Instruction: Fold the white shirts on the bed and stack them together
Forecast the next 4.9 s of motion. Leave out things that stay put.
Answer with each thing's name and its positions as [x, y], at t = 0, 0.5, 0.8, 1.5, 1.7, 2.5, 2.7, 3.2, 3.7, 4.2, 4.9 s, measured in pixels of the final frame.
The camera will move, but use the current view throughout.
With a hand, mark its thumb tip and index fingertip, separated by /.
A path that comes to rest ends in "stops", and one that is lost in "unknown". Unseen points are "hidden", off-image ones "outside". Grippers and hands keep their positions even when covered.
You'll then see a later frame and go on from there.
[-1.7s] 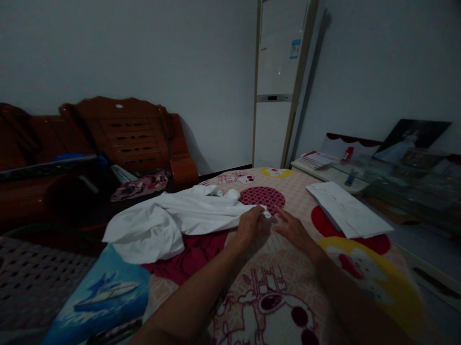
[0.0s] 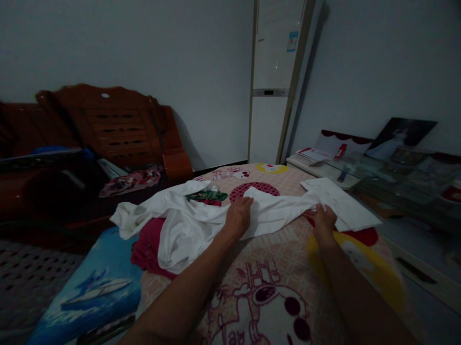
left hand: [247, 211]/[253, 202] [233, 208]/[234, 206] [227, 198]/[232, 191] [247, 211]/[254, 195] [245, 212]/[250, 196] [236, 206]/[234, 188] [232, 206]/[230, 194] [238, 204]/[236, 201] [228, 195]/[230, 196] [228, 198]/[230, 197] [229, 199]/[230, 198]
right hand: [316, 204]/[317, 205] [314, 204]/[316, 205] [315, 206]/[314, 200] [284, 214]/[282, 203] [278, 223]/[272, 214] [283, 225]/[275, 222] [284, 221]/[279, 222] [278, 241]/[275, 245] [277, 249]/[274, 249] [269, 233]/[268, 235] [289, 216]/[288, 216]

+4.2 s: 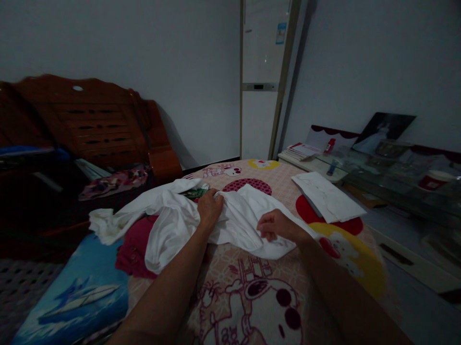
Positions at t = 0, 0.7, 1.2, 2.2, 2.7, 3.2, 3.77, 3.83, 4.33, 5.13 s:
white short-sleeved shirt: [230, 220] [230, 221] [237, 221] [264, 210] [263, 209] [263, 210] [263, 210] [263, 210] [261, 210] [259, 210]
left hand: [218, 196]/[221, 194] [220, 197]/[221, 195] [233, 203]/[234, 201] [236, 205]/[234, 202] [231, 197]/[230, 201] [230, 201]/[230, 194] [239, 212]/[241, 202] [239, 211]/[241, 200] [235, 206]/[240, 194] [241, 203]/[234, 181]
right hand: [261, 228]/[260, 231] [280, 210]/[280, 210] [301, 201]/[302, 195] [307, 196]/[306, 200] [307, 196]/[306, 201] [306, 196]/[305, 201] [306, 196]/[305, 199] [306, 196]/[305, 200] [302, 196]/[302, 201] [301, 197]/[299, 197]

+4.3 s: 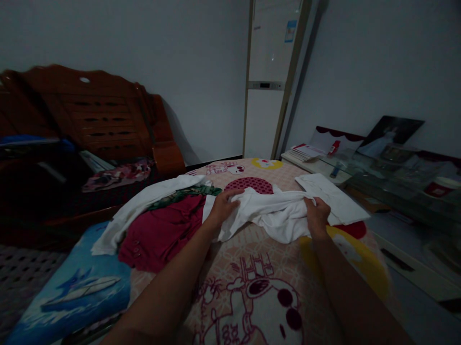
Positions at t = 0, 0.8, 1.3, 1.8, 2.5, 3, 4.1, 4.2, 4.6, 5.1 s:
white short-sleeved shirt: [264, 210] [262, 209] [261, 215] [262, 216] [263, 217] [270, 211] [271, 213] [271, 219] [268, 219] [261, 216]
left hand: [238, 204]/[243, 193] [245, 201]/[238, 179] [252, 205]/[253, 206] [256, 206]/[259, 196] [252, 210]/[259, 205] [249, 214]/[247, 216] [251, 219]/[246, 222] [255, 233]/[248, 234] [254, 209]/[255, 189] [236, 195]/[236, 194]
right hand: [306, 197]/[306, 203] [305, 198]/[302, 198] [305, 200]/[302, 199] [305, 199]/[302, 196] [283, 204]/[282, 206] unknown

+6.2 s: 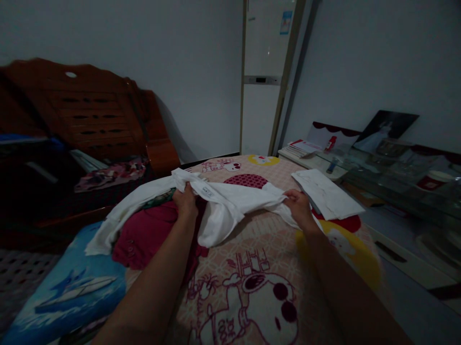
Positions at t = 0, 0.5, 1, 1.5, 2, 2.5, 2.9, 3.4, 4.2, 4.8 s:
white short-sleeved shirt: [238, 202] [244, 205] [245, 207] [252, 202] [259, 206] [245, 208] [251, 207] [257, 205] [256, 203] [247, 208]
left hand: [190, 183]/[190, 181] [198, 183]/[198, 184] [200, 182]/[199, 184] [219, 186]/[216, 189] [228, 214]/[230, 204] [210, 181]/[215, 183] [209, 179]/[210, 176] [243, 213]/[243, 211] [234, 202]/[243, 200] [204, 193]/[211, 186]
right hand: [282, 201]/[281, 199] [296, 194]/[298, 193] [246, 232]/[238, 226] [286, 194]/[282, 192] [271, 213]/[264, 191] [275, 205]/[270, 203] [284, 197]/[284, 201] [281, 197]/[282, 191] [276, 211]/[272, 210] [283, 200]/[277, 185]

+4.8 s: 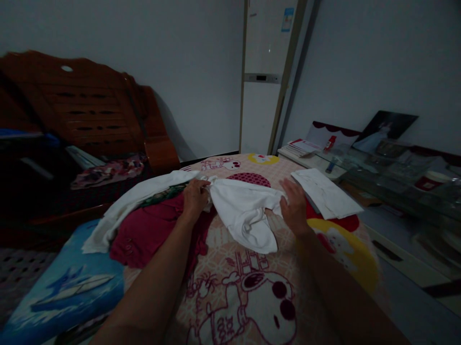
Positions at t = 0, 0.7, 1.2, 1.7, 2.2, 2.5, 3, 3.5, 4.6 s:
white short-sleeved shirt: [246, 207] [261, 202] [260, 204] [259, 203] [258, 203] [258, 211] [260, 220] [256, 222] [251, 224]
left hand: [203, 191]/[210, 184] [195, 188]/[201, 180] [217, 190]/[218, 189] [228, 194]/[231, 193] [222, 185]/[222, 187] [218, 195]/[216, 196] [223, 199]/[225, 197] stops
right hand: [282, 199]/[277, 184] [314, 195]/[313, 192] [305, 190]/[307, 190] [294, 193]/[296, 194] [297, 197]/[295, 189] [320, 193]/[320, 189] [321, 197]/[318, 189] [300, 193]/[301, 188] [278, 220]/[282, 226]

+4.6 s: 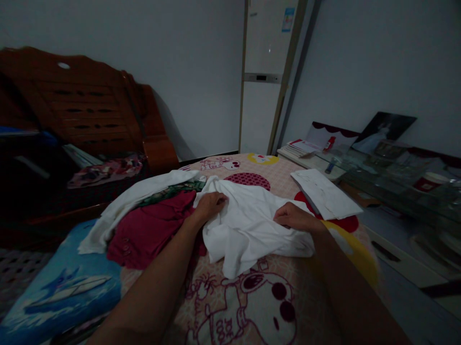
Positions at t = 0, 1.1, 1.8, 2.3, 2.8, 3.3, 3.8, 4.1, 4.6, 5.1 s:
white short-sleeved shirt: [251, 224] [253, 219] [254, 211] [253, 203] [252, 205] [253, 205] [257, 206] [258, 206] stops
left hand: [222, 202]/[227, 199] [215, 192]/[212, 183] [198, 173]/[195, 176] [215, 177]/[206, 160] [214, 195]/[212, 184] [217, 196]/[216, 185] [209, 200]/[210, 196] [209, 200]/[210, 197] [209, 200]/[211, 197] [210, 193]/[211, 189]
right hand: [278, 220]/[283, 227] [293, 190]/[291, 191] [305, 174]/[306, 174] [280, 162]/[283, 150] [290, 195]/[286, 189] [292, 207]/[292, 202] [329, 206]/[327, 203] [318, 202]/[318, 196] [234, 251]/[225, 237] [236, 230]/[238, 240]

